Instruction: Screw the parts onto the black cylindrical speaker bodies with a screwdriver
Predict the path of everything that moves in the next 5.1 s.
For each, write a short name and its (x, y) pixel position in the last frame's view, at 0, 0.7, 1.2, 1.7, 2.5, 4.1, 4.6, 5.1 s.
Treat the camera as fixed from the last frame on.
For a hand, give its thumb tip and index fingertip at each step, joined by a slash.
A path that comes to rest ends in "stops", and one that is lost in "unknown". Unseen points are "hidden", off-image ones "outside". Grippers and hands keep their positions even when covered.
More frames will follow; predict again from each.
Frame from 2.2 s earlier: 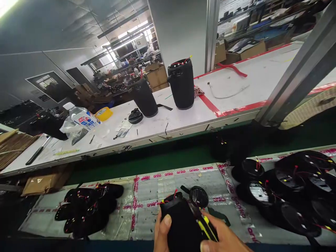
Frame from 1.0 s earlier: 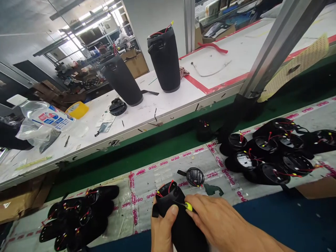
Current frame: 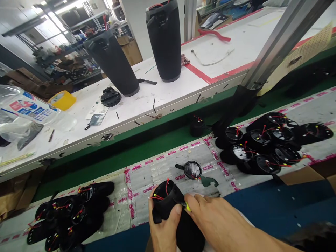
yellow and black hand tool: (188, 207) (205, 210) (191, 202) (193, 202) (190, 197) (181, 172) (189, 200) (184, 161)
black cylindrical speaker body: (178, 216) (176, 219) (175, 224) (179, 226) (177, 226) (179, 221) (174, 224) (173, 222)
left hand: (175, 201)/(159, 189) (164, 192)/(156, 183) (182, 201)/(162, 179) (186, 202)/(166, 181) (171, 203)/(165, 178) (169, 197)/(168, 182) (175, 201)/(165, 182) (177, 201)/(161, 183)
right hand: (203, 212)/(191, 209) (202, 209)/(193, 203) (201, 198)/(194, 199) (208, 199)/(196, 198) (198, 195)/(192, 196) (180, 182)/(176, 179) (196, 197)/(193, 200) (208, 199)/(198, 201)

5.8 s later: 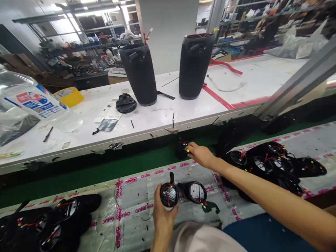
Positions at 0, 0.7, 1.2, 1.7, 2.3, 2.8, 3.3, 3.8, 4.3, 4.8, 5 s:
yellow and black hand tool: (187, 150) (195, 179) (214, 213) (216, 235) (211, 239) (232, 217) (225, 218) (212, 235) stops
black cylindrical speaker body: (169, 197) (174, 194) (178, 191) stops
black cylindrical speaker body: (181, 148) (159, 215) hidden outside outside outside hidden outside outside outside outside
left hand: (174, 202)/(159, 186) (142, 192)/(143, 174) (198, 242)/(184, 198) (202, 245)/(174, 202) (198, 245)/(169, 204) (202, 240)/(173, 200) (176, 240)/(187, 212) (184, 244)/(176, 206) (187, 244)/(174, 206) stops
right hand: (188, 156)/(186, 151) (187, 196)/(186, 189) (207, 226)/(195, 210) (222, 239)/(215, 239) (238, 245)/outside (230, 229)/(218, 217) (216, 238)/(203, 214) (213, 237)/(212, 239) stops

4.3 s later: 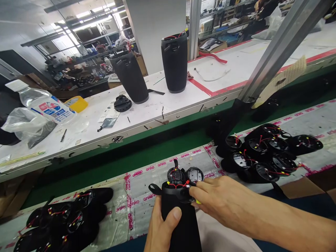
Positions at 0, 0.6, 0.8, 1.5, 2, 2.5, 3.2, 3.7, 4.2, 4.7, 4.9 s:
yellow and black hand tool: (197, 202) (198, 201) (199, 201) (200, 203) (200, 201) (200, 202) (200, 204) (201, 204) (196, 205) (193, 203) (204, 186)
left hand: (177, 206)/(170, 184) (177, 205)/(171, 184) (177, 206)/(170, 184) (177, 208)/(170, 184) (179, 207)/(169, 183) (180, 207)/(170, 178) (179, 209)/(169, 179) (180, 211)/(169, 179) (184, 210)/(170, 182) (181, 208)/(169, 183) (169, 201)/(169, 181)
right hand: (199, 202)/(199, 204) (200, 201)/(200, 203) (200, 201)/(200, 204) (201, 203)/(200, 204) (201, 200)/(201, 203) (200, 202)/(199, 202) (200, 203)/(200, 205) (200, 204)/(204, 207) (217, 204)/(202, 205) (206, 203)/(201, 205) (197, 190)/(197, 189)

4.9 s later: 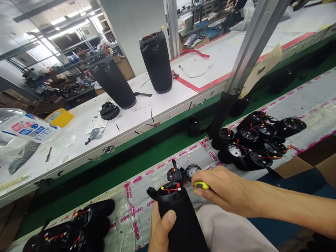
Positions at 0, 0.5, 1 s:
yellow and black hand tool: (201, 185) (189, 204) (188, 208)
right hand: (194, 191)/(195, 190) (194, 209)/(195, 216) (193, 211)/(193, 219)

